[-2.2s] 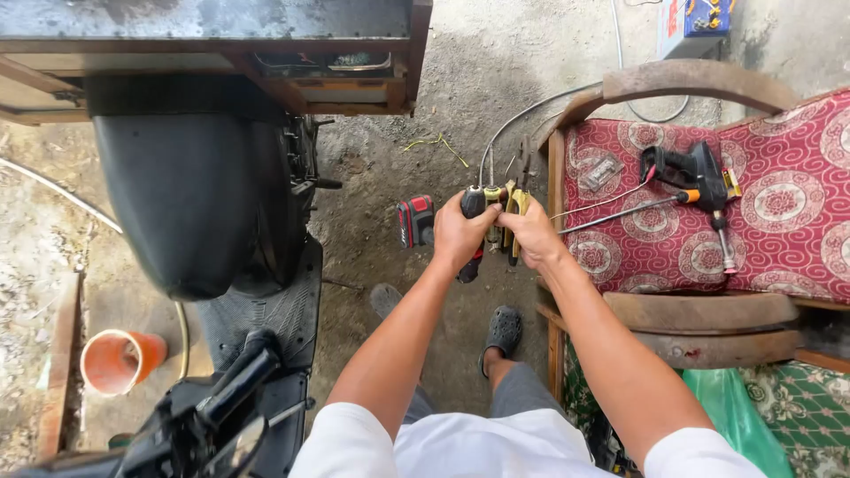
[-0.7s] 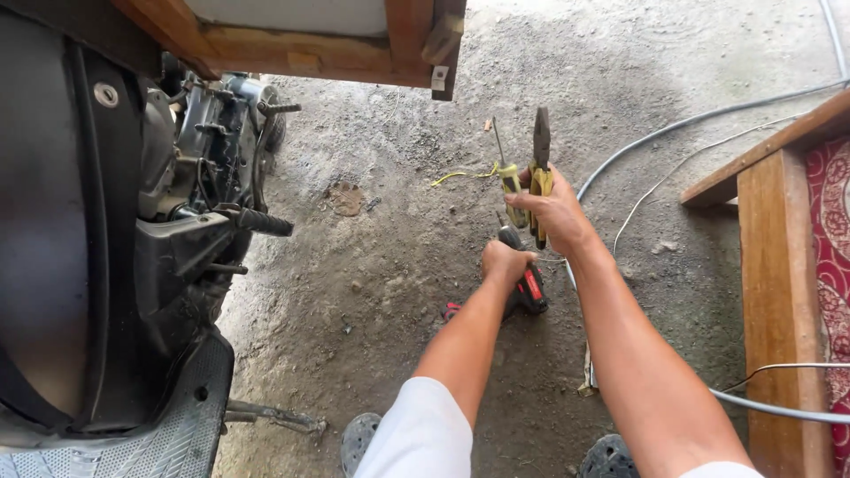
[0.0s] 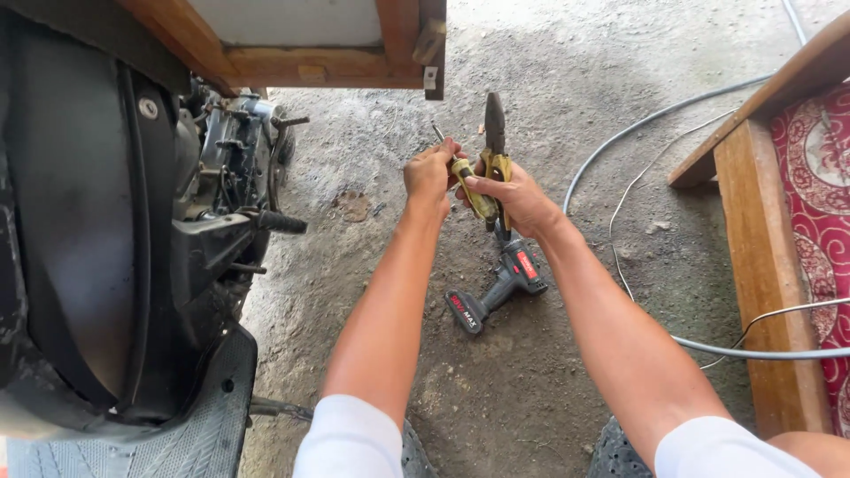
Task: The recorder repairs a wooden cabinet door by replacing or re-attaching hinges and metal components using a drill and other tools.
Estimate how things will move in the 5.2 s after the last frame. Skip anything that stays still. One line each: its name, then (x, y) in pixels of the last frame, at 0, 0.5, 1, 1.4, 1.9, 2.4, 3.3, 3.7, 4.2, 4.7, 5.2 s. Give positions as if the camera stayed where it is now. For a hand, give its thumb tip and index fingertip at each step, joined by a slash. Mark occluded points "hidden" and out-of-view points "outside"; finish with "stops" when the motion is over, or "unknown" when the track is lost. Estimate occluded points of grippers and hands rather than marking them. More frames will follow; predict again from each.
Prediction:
yellow and black pliers: (495, 159) (466, 231) (506, 132) (512, 146) (500, 142) (508, 134) (536, 94) (535, 89) (573, 90) (604, 51) outside
yellow-handled screwdriver: (467, 178) (475, 167) (483, 153) (484, 160) (475, 168) (479, 158) (502, 127) (458, 97) outside outside outside
left hand: (447, 139)/(457, 145) (402, 122)/(406, 112) (430, 145)/(433, 140) (446, 150)/(450, 147) (454, 159)/(460, 147) (435, 101)/(451, 117) (491, 162)/(491, 103) (483, 116)/(472, 88) outside outside outside
right hand: (471, 180)/(476, 171) (464, 251)/(473, 239) (482, 163)/(488, 146) (489, 175)/(493, 161) (478, 181)/(479, 168) (486, 167)/(486, 153) (515, 103)/(495, 116) (524, 90)/(489, 103) (559, 86)/(531, 95) (573, 69)/(572, 73) (628, 5)/outside

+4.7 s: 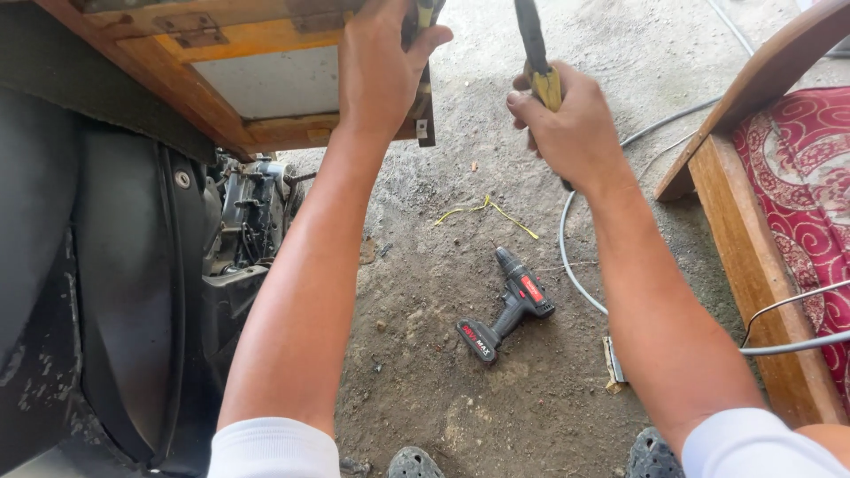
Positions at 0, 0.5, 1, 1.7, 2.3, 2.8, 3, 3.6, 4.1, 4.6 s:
yellow and black pliers: (542, 77) (587, 21) (525, 92) (485, 67) (579, 98) (567, 109) (563, 111) (545, 123) (541, 102) (519, 96)
yellow-handled screwdriver: (422, 16) (385, 11) (361, 65) (430, 53) (497, 98) (491, 104) (488, 106) (480, 116) (477, 106) (471, 103)
left hand: (453, 31)/(425, 9) (416, 26)/(396, 21) (387, 79)/(368, 59) (437, 85)/(416, 75) (437, 114)/(401, 114) (421, 117)/(400, 126) (419, 119)/(400, 126) (423, 114)/(398, 125) (425, 115)/(398, 120) (425, 115)/(400, 126)
right hand: (517, 95)/(519, 98) (548, 38)/(570, 15) (500, 110)/(509, 106) (441, 63)/(463, 52) (544, 87)/(554, 88) (533, 101)/(533, 103) (528, 105)/(531, 104) (523, 118)/(512, 112) (511, 83)/(498, 98) (501, 74)/(494, 87)

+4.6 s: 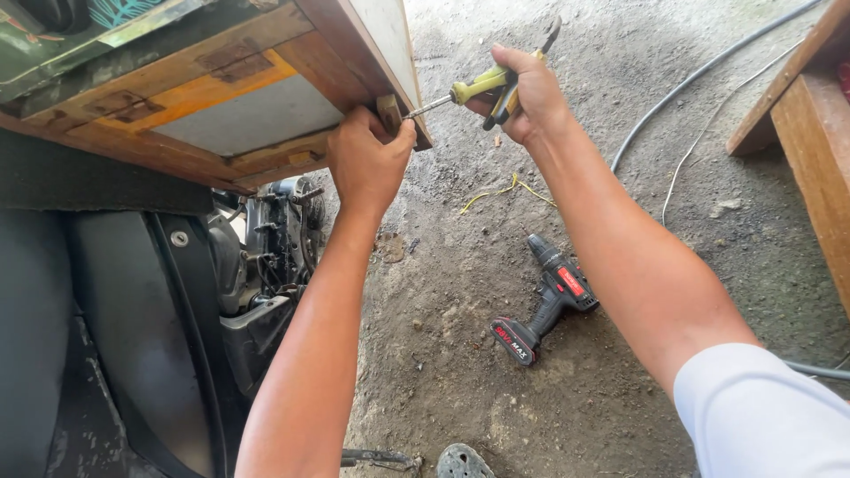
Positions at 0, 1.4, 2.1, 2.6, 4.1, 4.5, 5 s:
yellow and black pliers: (527, 69) (520, 61) (548, 116) (504, 50) (553, 184) (611, 206) (753, 243)
yellow-handled screwdriver: (469, 89) (452, 89) (459, 109) (446, 70) (537, 253) (592, 283) (688, 266)
small wooden block: (389, 113) (378, 118) (380, 117) (372, 120) (479, 234) (566, 229) (707, 229)
left hand: (409, 122)/(383, 139) (404, 126)/(387, 128) (403, 119)/(387, 124) (394, 123)/(376, 130) (489, 237)/(468, 236) (563, 240)/(540, 228) (438, 187)/(423, 167)
right hand: (500, 47)/(495, 63) (479, 50)/(479, 62) (514, 79)/(513, 93) (478, 24)/(470, 42) (521, 197)/(528, 197) (566, 227)/(585, 205) (702, 226)/(702, 226)

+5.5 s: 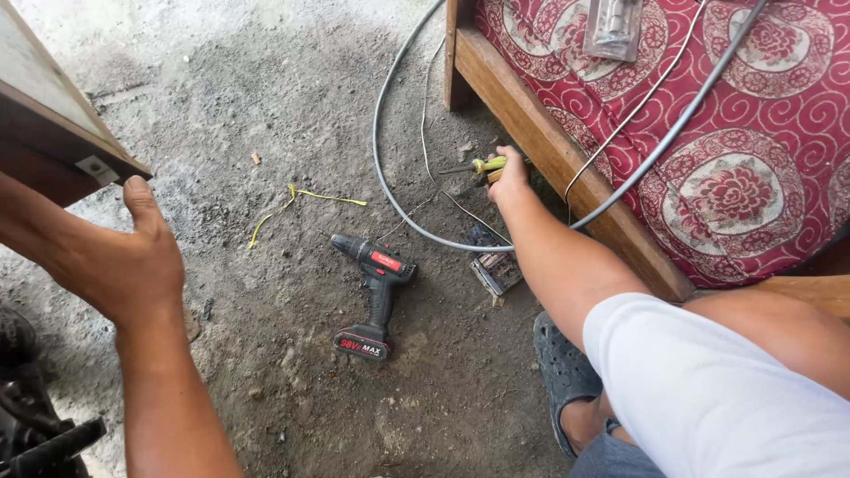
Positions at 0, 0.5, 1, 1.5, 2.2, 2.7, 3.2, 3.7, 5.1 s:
yellow and black pliers: (498, 170) (430, 154) (567, 4) outside (412, 121) (406, 162) (394, 159) stops
yellow-handled screwdriver: (481, 166) (402, 178) (479, 50) outside (368, 172) (371, 190) (365, 183) stops
small wooden block: (466, 142) (505, 122) stops
orange card pack with metal latch: (612, 27) (612, 27) (612, 27) (612, 27) (612, 27) (612, 27) (612, 27) (506, 12) (241, 273)
left hand: (130, 212)/outside (146, 206)/(14, 184) (183, 197)/(25, 169) (211, 199)/(42, 154) (181, 194)/(39, 188) (210, 179)/(29, 151) (240, 168)/(102, 152) (208, 180)/(72, 184) (228, 278)/(215, 261)
right hand: (497, 147)/(495, 152) (402, 141)/(406, 150) outside/(524, 13) outside (379, 131)/(408, 129) (376, 159)/(386, 170) outside (517, 0)/outside (232, 275)/(214, 240)

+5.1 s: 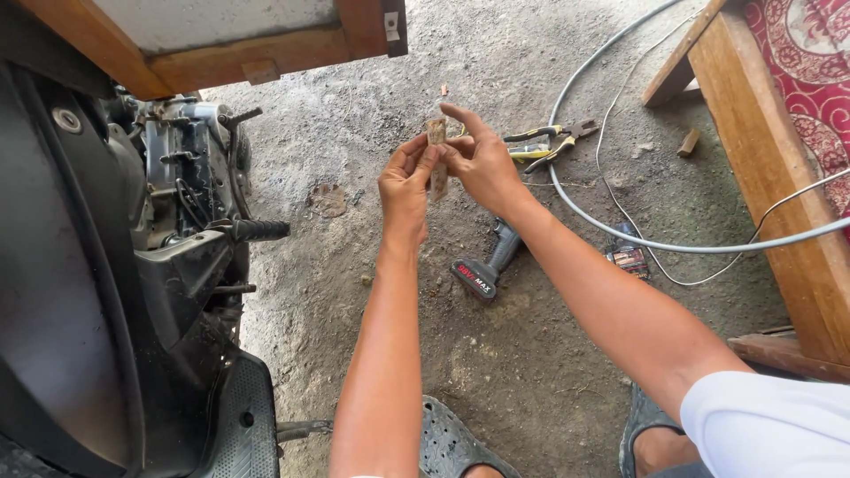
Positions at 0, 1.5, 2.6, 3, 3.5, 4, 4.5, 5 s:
orange card pack with metal latch: (437, 154) (443, 161) (453, 173) (451, 166) (441, 174) (427, 178) stops
clear plastic blister cover: hidden hidden (455, 182) (453, 200) (437, 211) (431, 280) stops
left hand: (431, 150)/(426, 134) (459, 179)/(427, 144) (455, 190)/(456, 189) (460, 216)/(461, 211) (437, 197)/(420, 192) (408, 189)/(397, 178) stops
right hand: (441, 146)/(439, 114) (471, 147)/(459, 137) (454, 159)/(442, 149) (466, 147)/(456, 139) (461, 159)/(452, 149) (450, 163)/(435, 160) stops

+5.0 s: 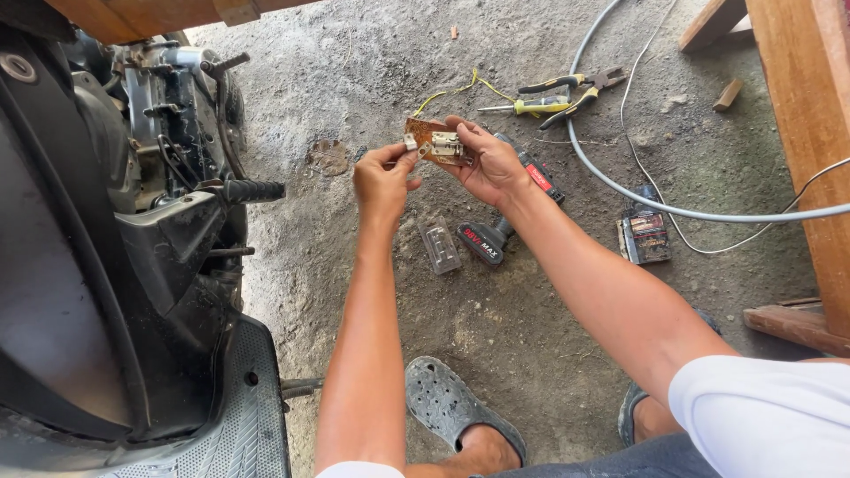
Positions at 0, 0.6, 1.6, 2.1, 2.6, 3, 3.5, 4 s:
orange card pack with metal latch: (440, 142) (439, 139) (435, 134) (443, 136) (444, 182) (457, 186) stops
small metal latch keeper: (410, 142) (420, 146) (412, 147) (405, 145) (413, 165) (420, 149) (418, 88) outside
left hand: (412, 151)/(409, 143) (418, 156)/(418, 154) (420, 153)/(420, 151) (414, 151)/(412, 148) (422, 174)/(417, 173) (420, 160)/(417, 152) (413, 99)/(412, 87) outside
right hand: (464, 124)/(449, 119) (463, 121)/(450, 117) (461, 117)/(441, 114) (470, 120)/(457, 116) (457, 170)/(458, 161) (437, 125)/(426, 130) (429, 78)/(421, 80) outside

